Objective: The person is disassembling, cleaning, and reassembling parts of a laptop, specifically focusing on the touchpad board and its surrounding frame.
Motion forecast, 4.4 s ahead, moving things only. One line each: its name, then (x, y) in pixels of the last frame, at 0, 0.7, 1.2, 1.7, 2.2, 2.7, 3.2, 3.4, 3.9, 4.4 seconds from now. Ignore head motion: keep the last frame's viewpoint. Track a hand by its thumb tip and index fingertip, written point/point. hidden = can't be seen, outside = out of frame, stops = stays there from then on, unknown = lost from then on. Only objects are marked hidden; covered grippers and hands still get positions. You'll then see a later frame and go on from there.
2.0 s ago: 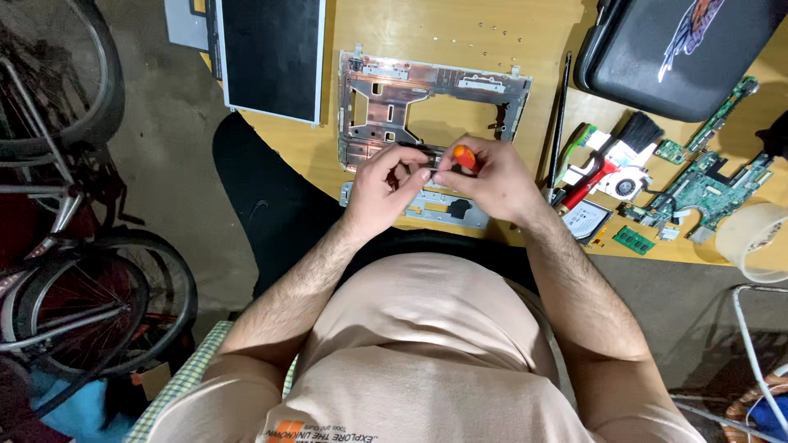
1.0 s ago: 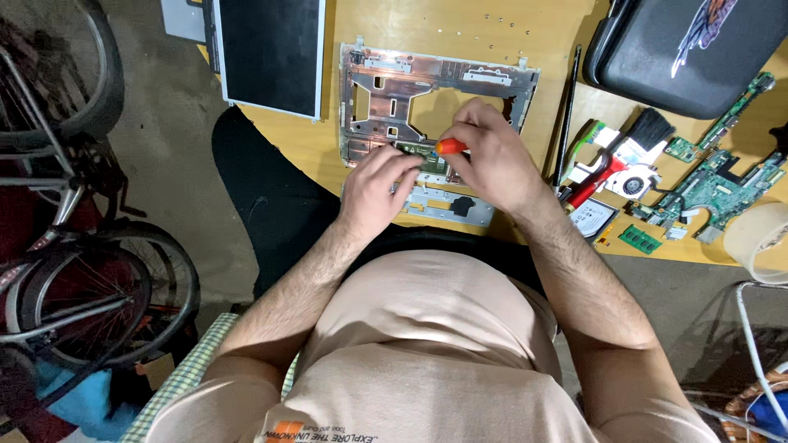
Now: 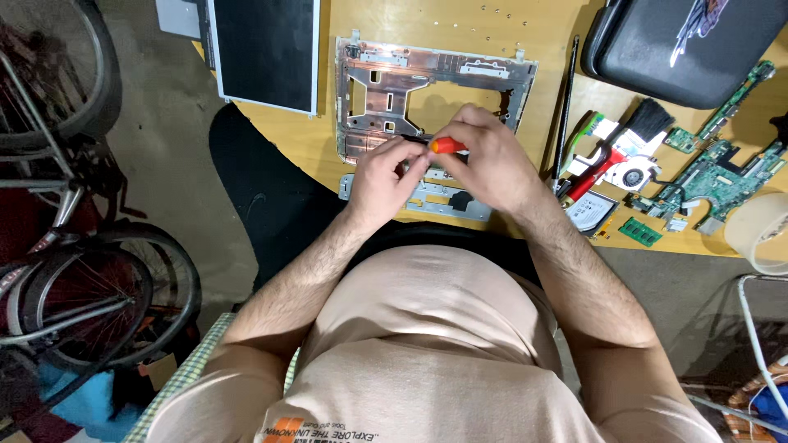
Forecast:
orange-red screwdriver: (447, 145) (494, 138) (529, 133) stops
white ribbon cable with blue tip: hidden (445, 143) (442, 137) (443, 141) (442, 144) (442, 145) (438, 146) (437, 146) (430, 147) (428, 151)
left hand: (425, 157)/(430, 157) (420, 157)/(421, 160) (413, 162)/(418, 156) (412, 163)/(417, 161) (417, 162)/(415, 160) (417, 161)/(415, 159) (415, 161)/(414, 160) (415, 160)/(413, 163) (411, 160)/(411, 165) (409, 161)/(410, 172)
right hand: (435, 149)/(435, 144) (465, 143)/(478, 129) (437, 136)/(440, 139) (433, 141)/(441, 140) (425, 144)/(436, 138) (424, 142)/(435, 140) (432, 154)/(437, 141) (431, 151)/(436, 143) (434, 142)/(441, 139) (437, 156)/(438, 145)

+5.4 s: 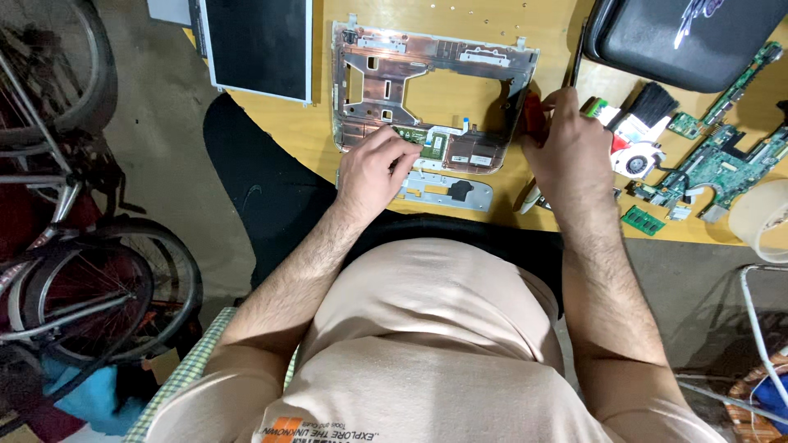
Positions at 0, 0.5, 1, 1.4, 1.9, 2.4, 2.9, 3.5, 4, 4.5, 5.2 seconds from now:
orange-red screwdriver: (533, 118) (483, 153) (476, 159) (474, 159) (474, 159) (474, 160) (473, 169) (471, 171) (471, 169) (484, 162) (444, 128)
right hand: (529, 135)/(554, 109) (453, 154)/(472, 147) (448, 152)/(468, 152) (448, 150)/(466, 151) (449, 148)/(467, 151) (449, 149)/(466, 152) (445, 159)/(464, 161) (445, 163)/(461, 167) (445, 160)/(461, 165) (459, 153)/(467, 151) (444, 137)/(440, 124)

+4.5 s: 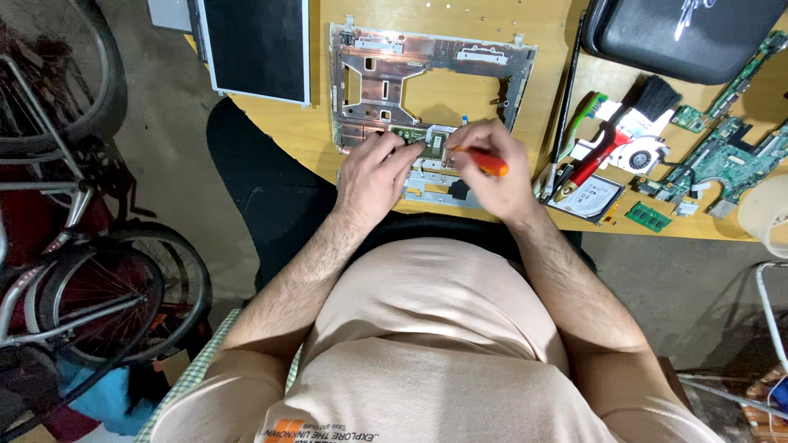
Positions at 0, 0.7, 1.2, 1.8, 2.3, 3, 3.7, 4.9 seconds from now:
orange-red screwdriver: (481, 159) (442, 126) (436, 129) (505, 87) (535, 104) (527, 106) stops
grey metal bracket with black pads: (416, 187) (416, 187) (416, 187) (416, 187) (416, 187) (410, 189) (412, 192) (422, 166)
left hand: (411, 156)/(419, 152) (414, 155)/(415, 142) (414, 156)/(415, 145) (415, 157)/(415, 148) (399, 168)/(398, 164) (357, 203)/(354, 167) (341, 187)/(345, 184) (418, 180)/(417, 180)
right hand: (456, 151)/(463, 148) (442, 136)/(438, 122) (444, 124)/(440, 121) (507, 101)/(497, 103) (523, 123)/(536, 92) (483, 218)/(482, 200) (482, 210)/(486, 196) (493, 177)/(492, 175)

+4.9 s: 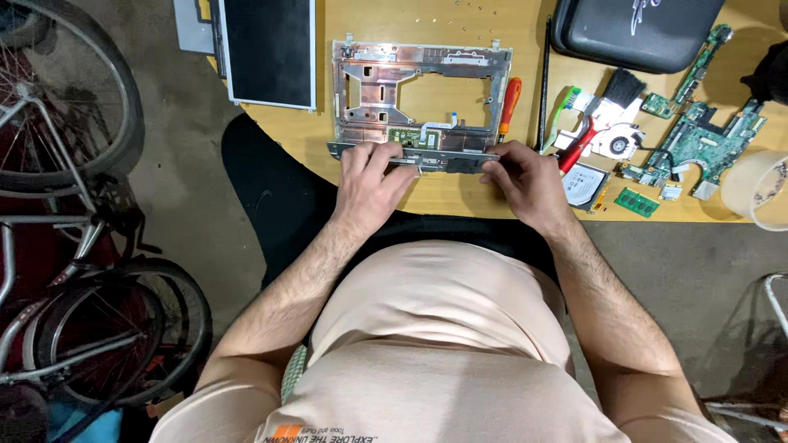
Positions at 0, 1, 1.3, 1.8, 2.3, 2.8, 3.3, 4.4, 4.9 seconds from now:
left hand: (414, 171)/(412, 171) (412, 183)/(409, 184) (413, 187)/(408, 184) (415, 173)/(415, 168) (425, 163)/(422, 162) (423, 164)/(422, 166) (424, 160)/(420, 161) (358, 163)/(331, 133) (347, 160)/(330, 132)
right hand: (483, 164)/(482, 162) (488, 158)/(482, 154) (485, 161)/(479, 156) (486, 169)/(481, 163) (492, 158)/(484, 151) (491, 156)/(485, 149) (482, 175)/(479, 139) stops

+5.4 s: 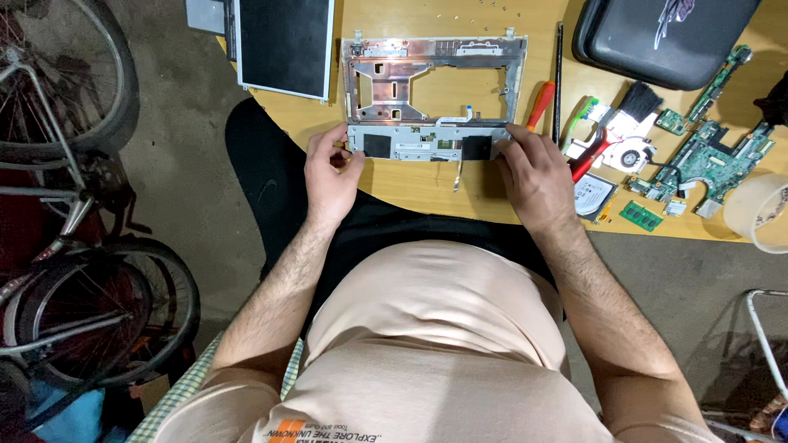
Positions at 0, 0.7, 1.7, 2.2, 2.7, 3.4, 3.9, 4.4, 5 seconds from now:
left hand: (359, 156)/(345, 129) (360, 155)/(346, 124) (393, 165)/(402, 152) (424, 170)/(425, 162) (424, 166)/(422, 166) (429, 153)/(425, 151) (430, 154)/(425, 149) (427, 159)/(431, 155) (422, 184)/(426, 167)
right hand: (501, 154)/(500, 146) (501, 157)/(500, 141) (479, 170)/(480, 158) (479, 175)/(480, 158) (479, 177)/(478, 158) (479, 176)/(478, 156) (455, 182)/(442, 163) (451, 189)/(445, 158) (451, 190)/(441, 155)

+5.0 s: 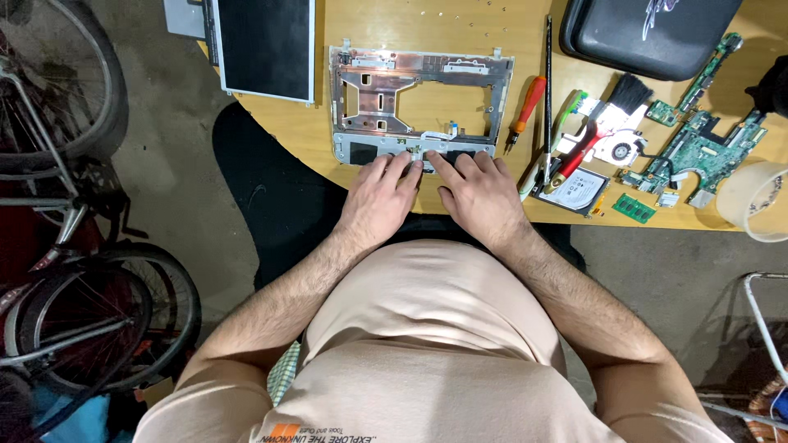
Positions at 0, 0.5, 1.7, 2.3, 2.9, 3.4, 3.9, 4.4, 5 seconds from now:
orange-red screwdriver: (528, 107) (528, 107) (528, 107) (530, 100) (546, 111) (563, 50) (562, 41) (555, 41) (565, 88)
left hand: (413, 184)/(417, 166) (416, 195)/(419, 167) (417, 196)/(419, 166) (422, 190)/(421, 157) (420, 175)/(433, 133) (420, 179)/(434, 137) (425, 174)/(432, 138) (423, 172)/(431, 138) (431, 173)/(426, 151)
right hand: (443, 188)/(432, 153) (444, 189)/(434, 154) (444, 192)/(446, 147) (511, 120)/(527, 116) (514, 120)/(518, 105) (535, 45)/(560, 43) (541, 32)/(562, 32) (530, 33)/(553, 33) (536, 82)/(560, 80)

